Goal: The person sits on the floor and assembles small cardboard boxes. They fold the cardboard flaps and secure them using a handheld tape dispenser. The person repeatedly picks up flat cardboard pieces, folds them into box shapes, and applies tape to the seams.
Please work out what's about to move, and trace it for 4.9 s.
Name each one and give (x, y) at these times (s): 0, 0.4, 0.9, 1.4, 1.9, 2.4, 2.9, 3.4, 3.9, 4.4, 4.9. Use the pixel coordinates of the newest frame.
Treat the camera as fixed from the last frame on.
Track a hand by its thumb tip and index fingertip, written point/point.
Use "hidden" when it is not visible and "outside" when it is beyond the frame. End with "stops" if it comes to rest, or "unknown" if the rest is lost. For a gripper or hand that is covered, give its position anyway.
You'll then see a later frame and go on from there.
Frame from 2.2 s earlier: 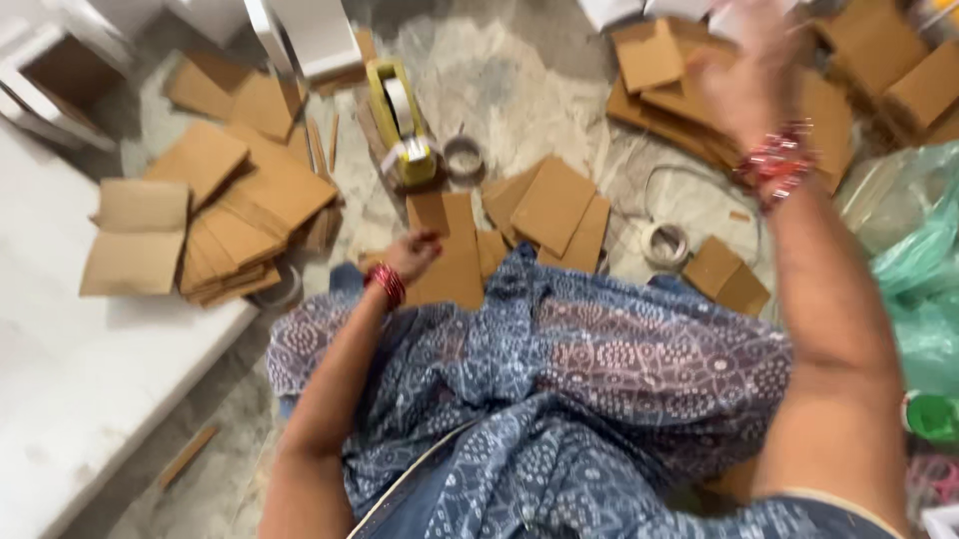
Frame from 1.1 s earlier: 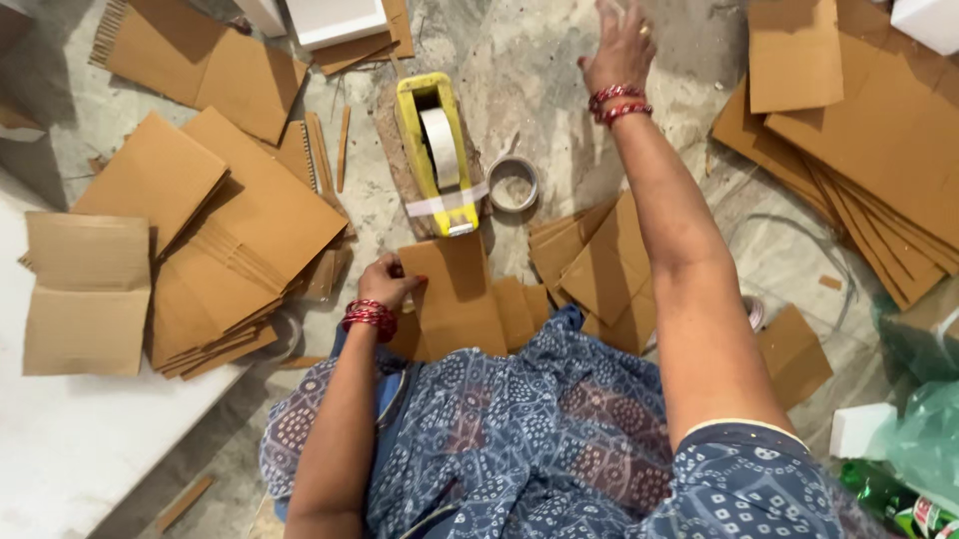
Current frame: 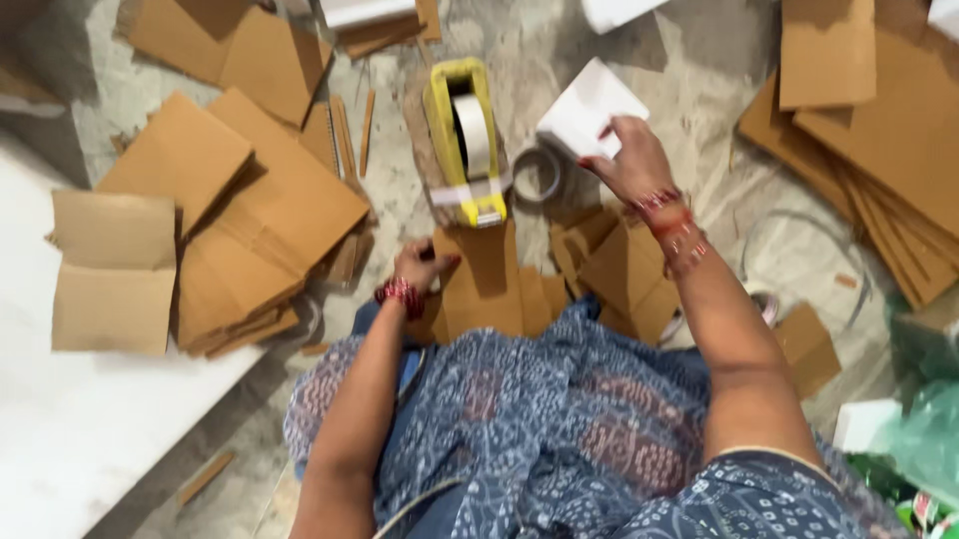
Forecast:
folded brown cardboard piece: (477, 279) (470, 299) (476, 312) (481, 305) (481, 311) (474, 299) (475, 303) (470, 293) (460, 273) stops
white L-shaped foam corner: (590, 112) (626, 231) (559, 309) (558, 314) (558, 338) (516, 379) (520, 375) (503, 374) (509, 367) (526, 324) (515, 321)
creased brown cardboard piece: (626, 269) (626, 269) (626, 269) (626, 269) (626, 269) (626, 269) (626, 269) (626, 269) (626, 269) (626, 269) (652, 268)
left hand: (453, 259)/(449, 252) (442, 283)/(434, 258) (436, 321)/(428, 264) (444, 303)/(427, 261) (441, 302)/(436, 268) (453, 309)/(434, 267) (445, 297)/(433, 270) (439, 290)/(439, 267) (507, 345)/(492, 317) (492, 318)/(491, 284) (481, 313)/(490, 287)
right hand: (581, 161)/(604, 137) (645, 237)/(652, 191) (584, 317)/(561, 292) (553, 289)/(547, 284) (591, 312)/(587, 309) (515, 353)/(504, 350) (542, 363)/(529, 362) (516, 348)/(496, 337) (510, 333)/(496, 310) (602, 289)/(628, 256) (638, 284)/(706, 266)

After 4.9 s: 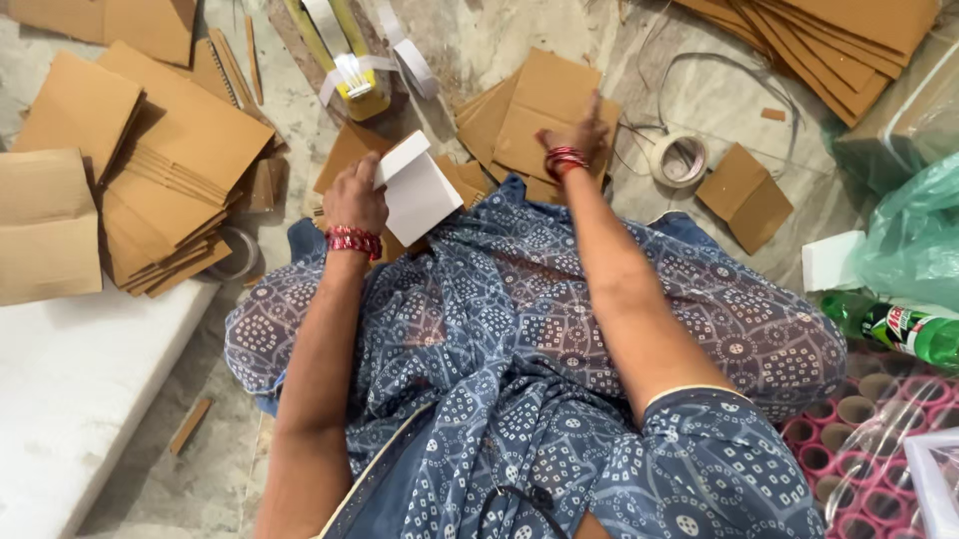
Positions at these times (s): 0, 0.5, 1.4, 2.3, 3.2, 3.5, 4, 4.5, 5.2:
folded brown cardboard piece: (351, 154) (351, 154) (351, 154) (351, 154) (351, 154) (370, 163) (369, 147) (329, 173) (324, 172)
white L-shaped foam corner: (415, 187) (395, 187) (409, 176) (410, 169) (409, 174) (401, 201) (385, 175) (384, 148) (380, 145)
creased brown cardboard piece: (547, 114) (439, 202) (424, 222) (424, 215) (427, 218) (420, 233) (411, 213) (399, 202) (397, 200)
left hand: (380, 188)/(377, 157) (376, 196)/(380, 161) (394, 201)/(388, 166) (383, 189)/(383, 167) (404, 192)/(396, 166) (356, 166)/(337, 142) (345, 141)/(340, 124) (373, 174)/(366, 137) (366, 167)/(369, 133)
right hand: (538, 134)/(594, 94) (471, 201)/(458, 192) (441, 178)/(434, 176) (438, 166)/(440, 121) (419, 177)/(404, 157) (427, 190)/(408, 179) (412, 164)/(394, 150) (393, 76)/(389, 67) (423, 169)/(425, 170)

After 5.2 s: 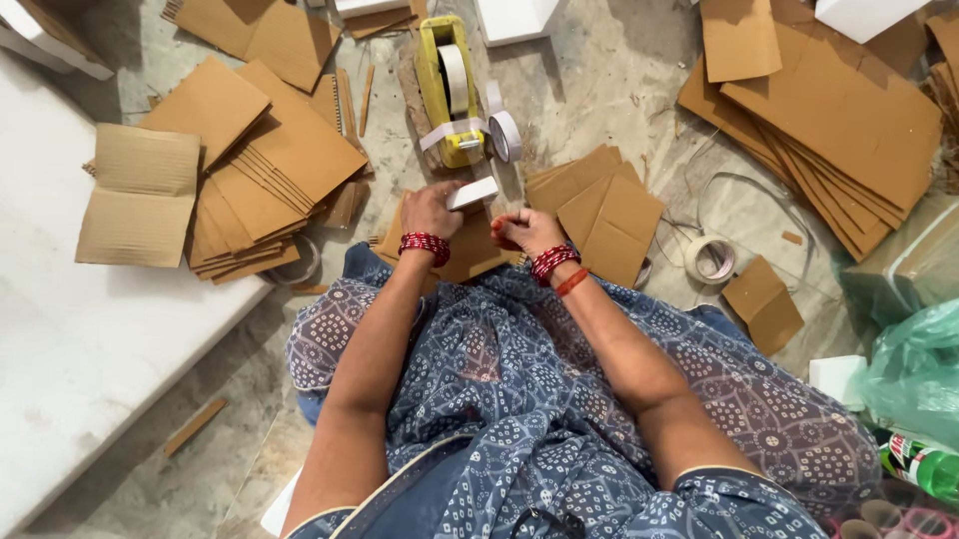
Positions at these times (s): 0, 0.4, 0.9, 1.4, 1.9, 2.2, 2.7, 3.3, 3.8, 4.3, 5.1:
folded brown cardboard piece: (420, 204) (423, 204) (428, 201) (417, 210) (430, 209) (477, 192) (489, 190) (498, 189) (498, 191) (485, 196) (474, 207)
white L-shaped foam corner: (472, 193) (479, 203) (479, 200) (481, 208) (486, 208) (481, 207) (495, 201) (502, 200) (504, 201) (489, 207) (481, 219)
creased brown cardboard piece: (474, 243) (476, 249) (485, 241) (485, 247) (483, 250) (481, 253) (491, 247) (497, 233) (499, 221) (501, 252) (493, 259)
left hand: (454, 208)/(466, 181) (459, 215)/(471, 189) (461, 217)/(471, 188) (464, 217)/(470, 190) (471, 222)/(479, 198) (446, 226)/(455, 200) (462, 214)/(465, 191) (470, 221)/(476, 194) (473, 230)/(478, 199) (469, 227)/(472, 204) (457, 225)/(455, 210)
right hand: (499, 222)/(499, 224) (491, 217)/(504, 214) (504, 156)/(501, 162) (487, 181)/(496, 180) (502, 204)/(499, 174) (492, 220)/(505, 184) (476, 122)/(481, 124) (494, 237)/(492, 238) (485, 233)/(479, 228) (494, 184)/(498, 190) (489, 188)/(494, 188)

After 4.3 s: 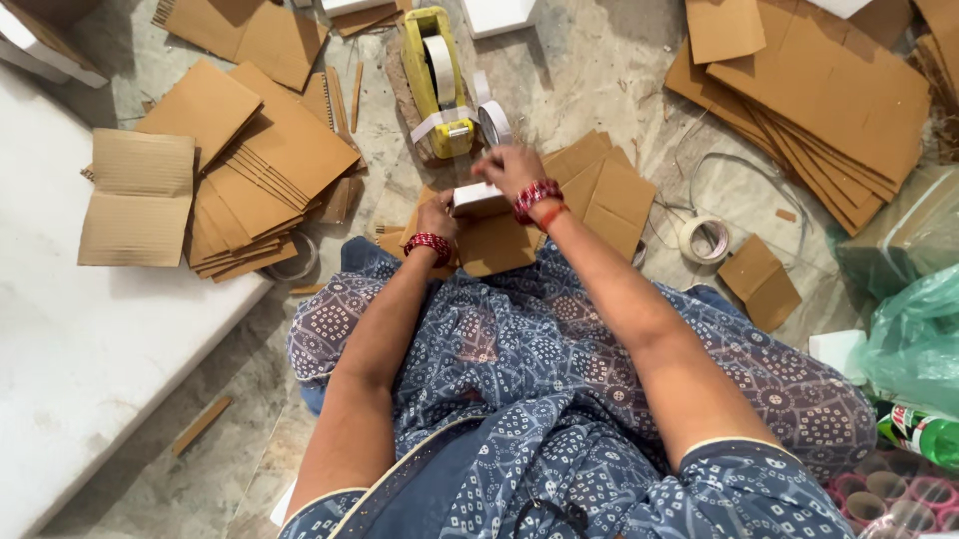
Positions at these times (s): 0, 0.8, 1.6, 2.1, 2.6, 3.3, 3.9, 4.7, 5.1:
folded brown cardboard piece: (474, 184) (464, 197) (471, 170) (471, 186) (460, 172) (442, 175) (461, 190) (463, 185) (464, 181)
white L-shaped foam corner: (478, 195) (471, 208) (495, 177) (493, 198) (463, 183) (449, 184) (467, 198) (466, 196) (471, 190)
creased brown cardboard piece: (493, 238) (486, 248) (491, 224) (490, 234) (469, 223) (453, 235) (458, 245) (467, 241) (474, 233)
left hand: (460, 216)/(462, 192) (447, 214)/(445, 198) (473, 211)/(457, 194) (457, 212)/(460, 187) (441, 207)/(443, 173) (442, 198)/(445, 175) (457, 209)/(459, 190) (466, 207)/(451, 190) (466, 212)/(453, 189)
right hand: (481, 171)/(486, 176) (478, 179)/(483, 179) (501, 198)/(521, 173) (494, 186)/(511, 130) (495, 191)/(489, 150) (455, 116)/(461, 123) (483, 230)/(490, 216) (468, 142)/(469, 150) (458, 164)/(466, 158)

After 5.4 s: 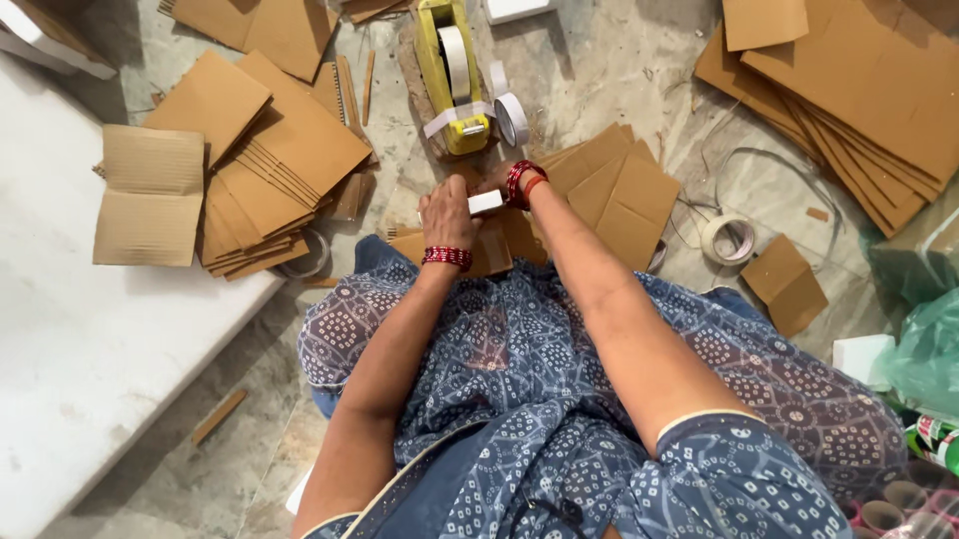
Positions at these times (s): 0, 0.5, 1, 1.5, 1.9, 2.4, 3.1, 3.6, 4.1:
folded brown cardboard piece: (477, 190) (481, 195) (497, 178) (494, 185) (491, 186) (506, 189) (516, 192) (509, 176) (499, 190)
white L-shaped foam corner: (484, 202) (486, 206) (501, 189) (495, 196) (484, 198) (505, 197) (517, 201) (511, 185) (501, 199)
creased brown cardboard piece: (489, 243) (491, 251) (510, 237) (510, 239) (498, 251) (516, 223) (523, 224) (514, 210) (519, 247)
left hand: (479, 218)/(466, 188) (469, 209)/(467, 201) (472, 217)/(468, 196) (476, 210)/(477, 188) (478, 215)/(477, 193) (479, 219)/(480, 193) (491, 227)/(497, 195) (483, 208)/(478, 186) (484, 217)/(492, 191)
right hand: (491, 194)/(495, 183) (486, 209)/(484, 179) (546, 168)/(536, 163) (454, 114)/(467, 111) (484, 188)/(487, 192) (482, 234)/(484, 235) (492, 235)/(495, 231) (492, 237)/(497, 235) (485, 147)/(488, 152)

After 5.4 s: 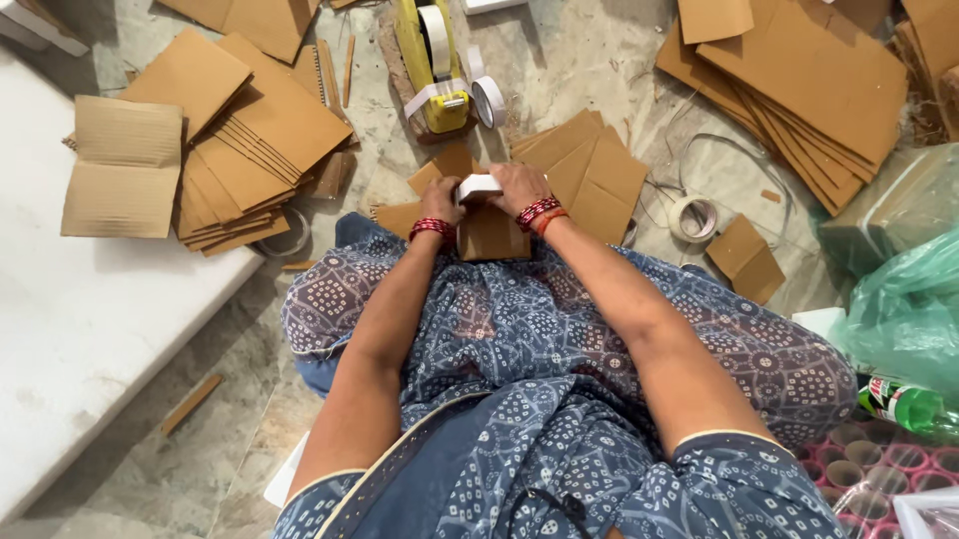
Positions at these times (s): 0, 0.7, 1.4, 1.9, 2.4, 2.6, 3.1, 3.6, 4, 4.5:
folded brown cardboard piece: (474, 174) (456, 151) (463, 153) (466, 152) (471, 162) (476, 171) (476, 195) (527, 230) (532, 248) (534, 250)
white L-shaped foam corner: (478, 186) (477, 159) (485, 157) (487, 156) (495, 171) (496, 178) (511, 209) (548, 279) (554, 290) (558, 291)
creased brown cardboard piece: (491, 229) (479, 204) (474, 208) (499, 189) (490, 209) (492, 213) (504, 235) (529, 291) (538, 303) (542, 304)
left hand: (464, 200)/(460, 175) (447, 186)/(443, 156) (452, 187)/(452, 158) (456, 187)/(454, 156) (455, 194)/(462, 169) (456, 194)/(466, 170) (477, 215)/(490, 196) (519, 275)/(542, 256) stops
right hand: (486, 194)/(485, 167) (451, 80)/(457, 86) (491, 204)/(491, 187) (476, 194)/(477, 175) (492, 134)/(487, 131) (462, 113)/(463, 120) (496, 187)/(507, 178) (540, 217)/(545, 203) (559, 211)/(560, 194) (563, 229)/(575, 196)

